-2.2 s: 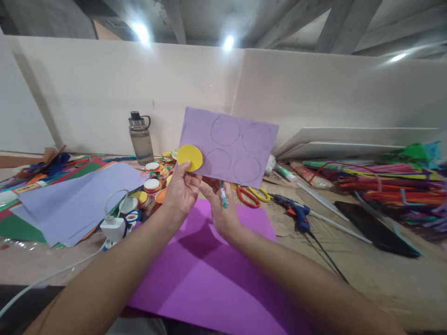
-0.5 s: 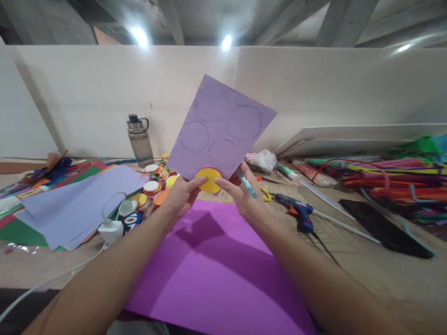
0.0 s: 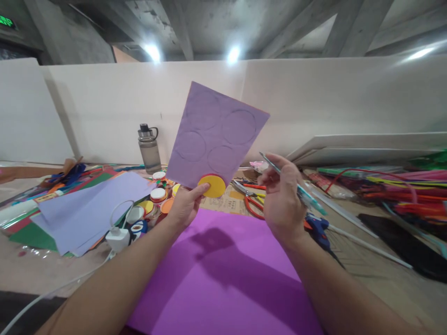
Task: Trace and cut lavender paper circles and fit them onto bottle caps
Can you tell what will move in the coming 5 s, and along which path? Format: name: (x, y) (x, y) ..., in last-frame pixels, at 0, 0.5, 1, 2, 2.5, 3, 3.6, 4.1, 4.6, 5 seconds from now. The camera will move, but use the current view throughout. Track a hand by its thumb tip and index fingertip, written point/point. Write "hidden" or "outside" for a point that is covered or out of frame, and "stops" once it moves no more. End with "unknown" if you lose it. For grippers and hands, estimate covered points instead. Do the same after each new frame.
lavender paper sheet with traced circles: (214, 137) (227, 143) (239, 156) (234, 149) (227, 139) (222, 139) (202, 146) (211, 144) (206, 147) (200, 150)
teal pen: (293, 183) (263, 201) (250, 215) (263, 207) (266, 204) (268, 202) (263, 205) (260, 209) (255, 214) (248, 217)
left hand: (210, 183)/(201, 168) (218, 189)/(212, 182) (217, 195)/(215, 185) (217, 188)/(209, 194) (217, 187)/(213, 178) (215, 186)/(209, 174) (202, 178)/(198, 176) (207, 180)/(203, 178) (204, 179)/(201, 176) (203, 177)/(199, 176)
right hand: (285, 164)/(267, 156) (236, 185)/(233, 183) (221, 198)/(221, 199) (235, 188)/(235, 193) (239, 186)/(238, 191) (241, 184)/(241, 192) (236, 187)/(235, 191) (235, 188)/(234, 194) (232, 192)/(231, 197) (228, 197)/(227, 203)

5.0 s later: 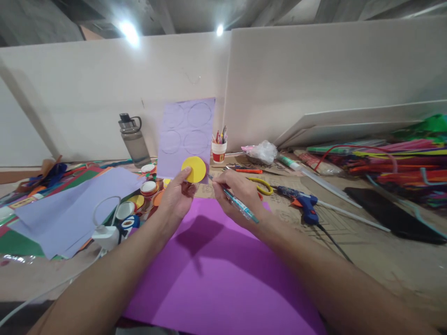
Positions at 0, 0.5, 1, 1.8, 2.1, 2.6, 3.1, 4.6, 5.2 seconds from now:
lavender paper sheet with traced circles: (185, 138) (179, 150) (183, 149) (191, 144) (189, 143) (185, 144) (197, 131) (212, 139) (188, 138)
yellow-topped red bottle cap: (193, 169) (192, 171) (194, 172) (197, 172) (196, 171) (193, 170) (208, 175) (225, 164) (206, 180)
teal pen: (237, 203) (224, 213) (229, 206) (242, 194) (239, 195) (251, 183) (244, 187) (257, 170) (242, 188)
left hand: (191, 167)/(186, 166) (191, 170)/(186, 172) (193, 170)/(187, 172) (196, 169)/(189, 169) (195, 170)/(188, 168) (192, 168)/(185, 169) (204, 173)/(198, 171) (178, 160)/(198, 160) (206, 176)/(204, 171)
right hand: (216, 184)/(216, 191) (202, 197)/(202, 202) (207, 192)/(207, 197) (219, 177)/(219, 183) (219, 179)/(219, 187) (229, 166)/(222, 165) (208, 178)/(212, 173) (226, 165)/(231, 162) (208, 181)/(211, 179)

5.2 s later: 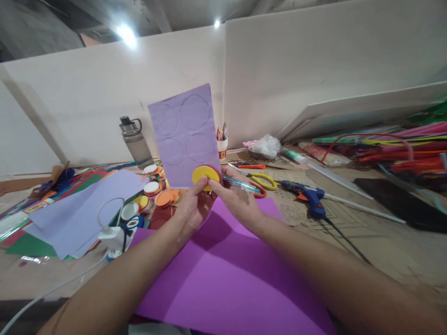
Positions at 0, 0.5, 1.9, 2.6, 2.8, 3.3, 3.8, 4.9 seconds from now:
lavender paper sheet with traced circles: (185, 137) (173, 134) (188, 133) (189, 134) (189, 135) (185, 136) (184, 136) (183, 141)
yellow-topped red bottle cap: (206, 178) (195, 174) (199, 176) (200, 176) (200, 176) (197, 174) (197, 173) (193, 171)
teal pen: (242, 184) (258, 182) (250, 198) (250, 198) (248, 199) (246, 199) (244, 199) (238, 202)
left hand: (206, 174)/(204, 169) (195, 170)/(192, 167) (201, 171)/(196, 165) (202, 172)/(198, 164) (201, 172)/(197, 164) (199, 171)/(196, 168) (199, 171)/(197, 167) (195, 168)/(191, 161)
right hand: (207, 179)/(211, 176) (239, 163)/(229, 160) (220, 179)/(216, 178) (220, 179)/(216, 178) (221, 180)/(216, 179) (220, 181)/(217, 183) (219, 180)/(216, 181) (214, 188)/(214, 194)

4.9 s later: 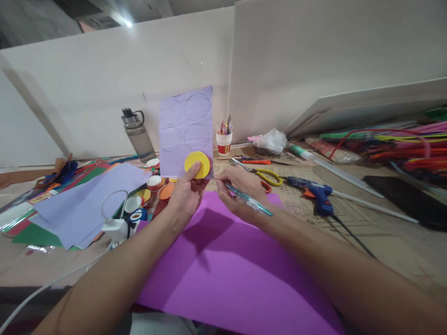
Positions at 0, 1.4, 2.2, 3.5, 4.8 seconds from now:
lavender paper sheet with traced circles: (186, 133) (185, 139) (183, 146) (193, 134) (211, 150)
yellow-topped red bottle cap: (197, 165) (198, 167) (199, 167) (208, 170) (234, 161)
teal pen: (244, 196) (237, 199) (231, 203) (241, 181) (268, 153)
left hand: (199, 162)/(195, 154) (200, 164)/(197, 160) (201, 163)/(197, 159) (212, 168)/(207, 164) (207, 166)/(208, 166)
right hand: (219, 182)/(219, 188) (213, 185)/(212, 189) (207, 190)/(206, 193) (213, 173)/(217, 166) (237, 159)/(242, 154)

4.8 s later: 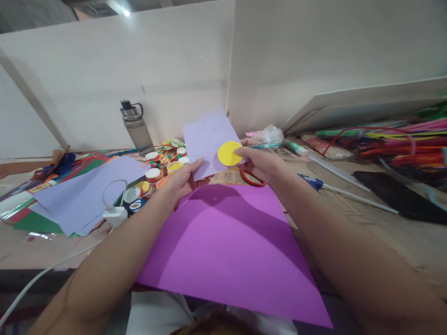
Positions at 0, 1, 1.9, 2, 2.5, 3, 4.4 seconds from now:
lavender paper sheet with traced circles: (209, 142) (178, 142) (200, 147) (201, 148) (201, 148) (217, 138) (203, 148)
yellow-topped red bottle cap: (230, 154) (222, 153) (209, 148) (210, 149) (211, 147) (211, 143) (213, 147)
teal pen: (263, 146) (242, 168) (250, 176) (249, 177) (252, 177) (261, 172) (253, 177)
left hand: (205, 158)/(205, 159) (223, 159)/(227, 147) (212, 148)/(216, 139) (212, 148)/(217, 140) (213, 149)/(217, 141) (207, 146)/(208, 135) (211, 150)/(216, 139)
right hand: (233, 151)/(238, 148) (229, 162)/(220, 152) (225, 160)/(221, 152) (224, 160)/(220, 153) (228, 157)/(224, 152) (238, 148)/(234, 143) (230, 156)/(226, 149)

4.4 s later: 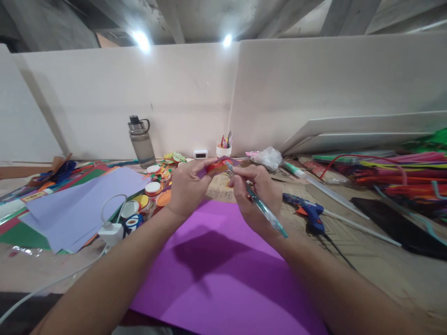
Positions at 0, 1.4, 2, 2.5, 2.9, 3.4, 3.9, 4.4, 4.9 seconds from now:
lavender paper sheet with traced circles: (208, 167) (211, 175) (223, 172) (225, 173) (223, 184) (224, 189) (222, 201) (224, 206) (229, 213)
yellow-topped red bottle cap: (218, 167) (222, 171) (205, 155) (197, 152) (198, 156) (186, 152) (213, 165) (214, 172) (219, 173)
teal pen: (258, 202) (246, 209) (286, 175) (275, 176) (269, 177) (267, 173) (259, 176) (258, 179) (262, 179)
left hand: (216, 170)/(221, 160) (215, 175)/(224, 166) (206, 159)/(201, 148) (198, 155)/(194, 145) (199, 159)/(197, 157) (186, 150)/(181, 151) (211, 164)/(210, 154) (213, 169)/(211, 159) (210, 156)/(211, 167)
right hand: (235, 178)/(233, 172) (226, 185)/(222, 183) (269, 154)/(270, 146) unknown

